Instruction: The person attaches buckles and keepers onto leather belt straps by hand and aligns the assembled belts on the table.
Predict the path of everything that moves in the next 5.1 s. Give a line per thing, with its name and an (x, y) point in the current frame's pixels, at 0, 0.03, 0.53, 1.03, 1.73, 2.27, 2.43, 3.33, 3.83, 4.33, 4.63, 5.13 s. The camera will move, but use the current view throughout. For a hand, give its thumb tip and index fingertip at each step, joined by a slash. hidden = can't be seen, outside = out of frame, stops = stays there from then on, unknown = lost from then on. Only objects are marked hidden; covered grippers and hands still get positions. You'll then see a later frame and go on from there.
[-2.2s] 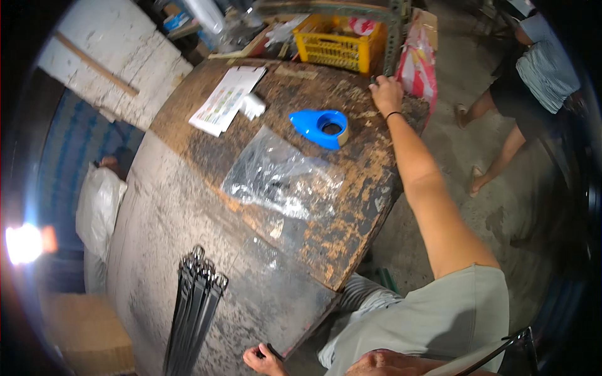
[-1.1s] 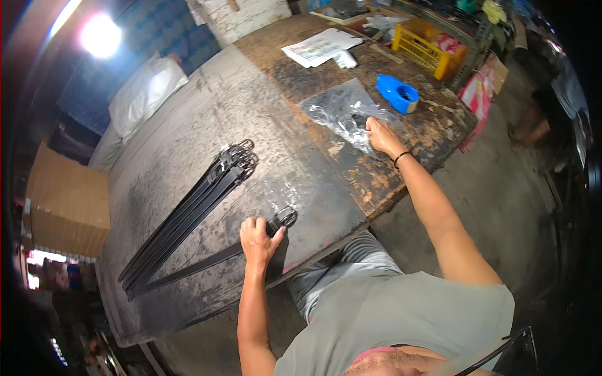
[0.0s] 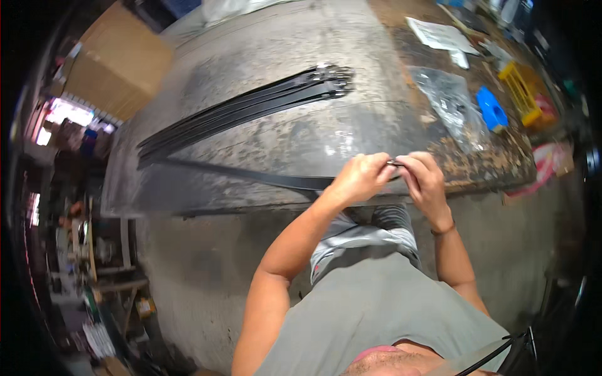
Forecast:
black leather belt with buckle: (277, 180) (283, 179) (310, 178) (347, 167) (350, 170) (334, 165) (317, 162) (305, 164) stops
black leather belt with buckle: hidden hidden hidden hidden hidden hidden hidden (254, 117) (272, 143) (290, 155) (294, 154) (290, 160)
black plastic belt hang tab: (394, 163) (395, 161) (398, 156) (401, 183) (406, 175) (413, 156) (407, 164) (402, 167) stops
black plastic belt hang tab: hidden hidden hidden hidden hidden hidden hidden (474, 131) (466, 127) (458, 115) (416, 134) (408, 146)
left hand: (390, 169)/(388, 163) (391, 168)/(389, 161) (385, 161)/(389, 147) (399, 214)/(398, 201) (399, 181)/(393, 177) (390, 163)/(379, 163) (381, 166)/(370, 162) (335, 107)/(327, 92) (365, 131)/(365, 123) (396, 141)/(404, 128) (402, 144)/(410, 128) (401, 140)/(399, 141)
right hand: (405, 169)/(407, 155) (404, 164)/(407, 154) (406, 160)/(410, 162) (409, 181)/(401, 189) (415, 168)/(410, 171) (423, 150)/(415, 153) (450, 139)/(442, 138) (486, 141)/(486, 137) (477, 127)/(476, 126) (464, 123)/(463, 124) (428, 143)/(429, 134) (411, 153)/(420, 144)

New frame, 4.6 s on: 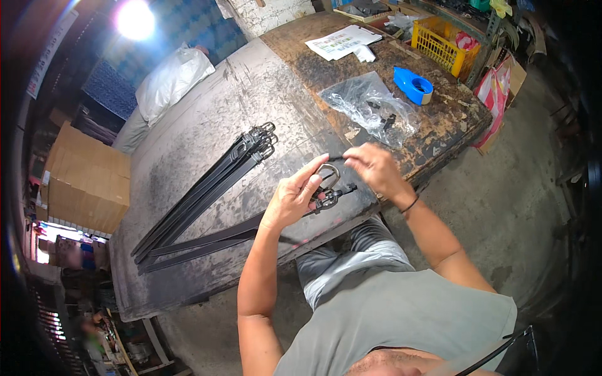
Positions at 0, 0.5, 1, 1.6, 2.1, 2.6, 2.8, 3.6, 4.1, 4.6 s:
black leather belt with buckle: (235, 230) (236, 235) (232, 238) (234, 236) (238, 232) (242, 231) (241, 231) (242, 221) (254, 228) (224, 248)
black plastic belt hang tab: (338, 158) (330, 175) hidden hidden (348, 172) (353, 155) (347, 158) (335, 166) (338, 171) (338, 171)
left hand: (321, 179)/(325, 159) (323, 173)/(324, 173) (329, 175)/(327, 160) (362, 192)/(364, 176) (342, 184)/(340, 181) (326, 180)/(320, 181) (324, 177)/(317, 180) (212, 227)/(203, 231) (203, 258)/(192, 258) (261, 168)/(249, 164)
right hand: (351, 160)/(349, 152) (336, 180)/(339, 168) (342, 175)/(345, 170) (367, 166)/(354, 167) (348, 168)/(346, 175) (363, 146)/(356, 149) (359, 148)/(353, 150) (331, 165)/(334, 167) (374, 137)/(374, 138) (403, 130)/(397, 124)

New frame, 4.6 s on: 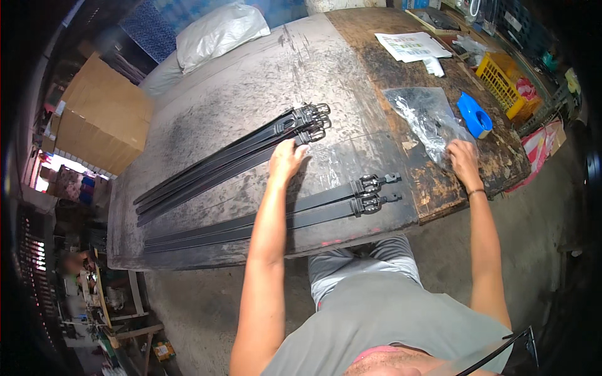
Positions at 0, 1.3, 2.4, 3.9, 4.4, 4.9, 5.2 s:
black leather belt with buckle: (230, 172) (276, 269) (290, 258) (319, 258) (264, 223) (270, 228) (288, 214)
black plastic belt hang tab: hidden (375, 185) (402, 168) (414, 168) (433, 156) (412, 161) (391, 177)
left hand: (304, 149)/(291, 140) (369, 182)/(378, 181) (387, 176)/(388, 170) (379, 183)/(371, 182) (388, 194)/(368, 177) (262, 231)/(244, 218) (242, 225)/(226, 209)
right hand: (453, 155)/(450, 148) (374, 191)/(368, 181) (408, 165)/(413, 163) (424, 160)/(416, 161) (419, 156)/(425, 148) (409, 160)/(411, 161) (402, 166)/(405, 164)

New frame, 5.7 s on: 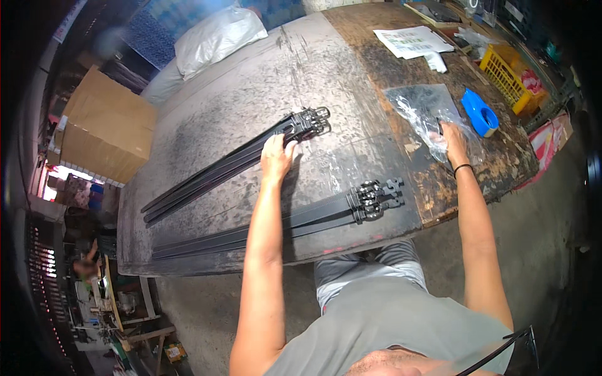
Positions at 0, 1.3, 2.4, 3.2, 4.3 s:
black leather belt with buckle: (230, 169) (264, 218) (274, 218) (282, 220) (284, 209)
black plastic belt hang tab: (439, 127) (375, 183) (386, 172) (403, 173) (423, 147)
left hand: (294, 143)/(281, 133) (364, 200)/(379, 180) (387, 181)/(386, 171) (402, 197)/(391, 192) (392, 196)/(372, 172)
right hand: (437, 132)/(441, 126) (385, 190)/(378, 188) (396, 180)/(400, 178) (412, 181)/(408, 188) (414, 156)/(416, 153)

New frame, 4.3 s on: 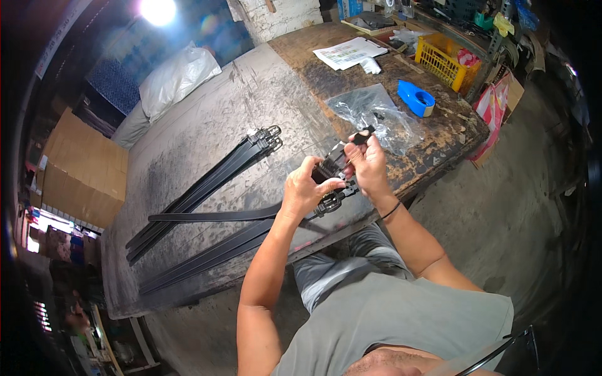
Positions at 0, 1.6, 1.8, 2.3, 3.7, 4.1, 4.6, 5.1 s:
black leather belt with buckle: (249, 215) (260, 221) hidden hidden hidden hidden hidden hidden
black leather belt with buckle: hidden (203, 193) (213, 188) (206, 205) (237, 231) stops
black plastic belt hang tab: (361, 136) (335, 179) hidden hidden hidden hidden hidden hidden
black plastic belt hang tab: hidden hidden hidden hidden (338, 168) (347, 175) (348, 167) (351, 154)
clear plastic bag: (374, 117) (370, 116) (386, 124) (387, 113) (392, 133) stops
left hand: (341, 182)/(319, 167) (269, 159)/(254, 148) (271, 163)/(259, 152) (273, 176)/(260, 170) (327, 174)/(328, 168) (336, 188)/(332, 173) (342, 183)/(337, 186) (325, 183)/(319, 186)
right hand: (350, 141)/(353, 140) (370, 124)/(375, 118) (389, 125)/(388, 126) (385, 107)/(384, 107) (342, 165)/(344, 164) (351, 169)/(347, 173) (344, 164)/(345, 174) (355, 143)/(350, 148)

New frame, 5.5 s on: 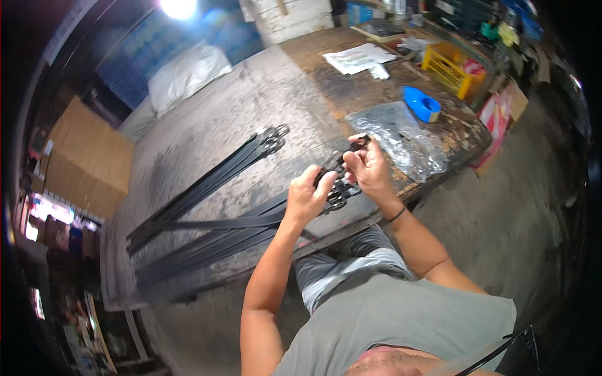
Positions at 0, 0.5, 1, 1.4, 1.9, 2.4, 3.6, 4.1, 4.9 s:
black leather belt with buckle: (249, 222) (271, 211) (245, 218) hidden hidden hidden hidden hidden hidden
black leather belt with buckle: hidden hidden hidden hidden (208, 185) (224, 194) (244, 217) stops
black plastic belt hang tab: (357, 144) (409, 125) hidden hidden hidden hidden hidden hidden hidden
black plastic belt hang tab: hidden hidden hidden hidden (405, 130) (386, 150) (341, 174) (351, 166) (363, 146)
left hand: (334, 176)/(325, 179) (284, 219)/(262, 214) (228, 234)/(209, 218) (258, 181)/(250, 171) (269, 144)/(257, 137) (300, 155)/(301, 149) (332, 176)/(336, 161) (348, 193)/(342, 188) (332, 173)/(326, 178)
right hand: (348, 152)/(349, 146) (404, 120)/(406, 118) (385, 145)/(386, 139) (397, 138)/(397, 129) (415, 128)/(414, 127) (385, 154)/(385, 147) (340, 182)/(345, 175) (353, 159)/(346, 168) (374, 136)/(369, 139)

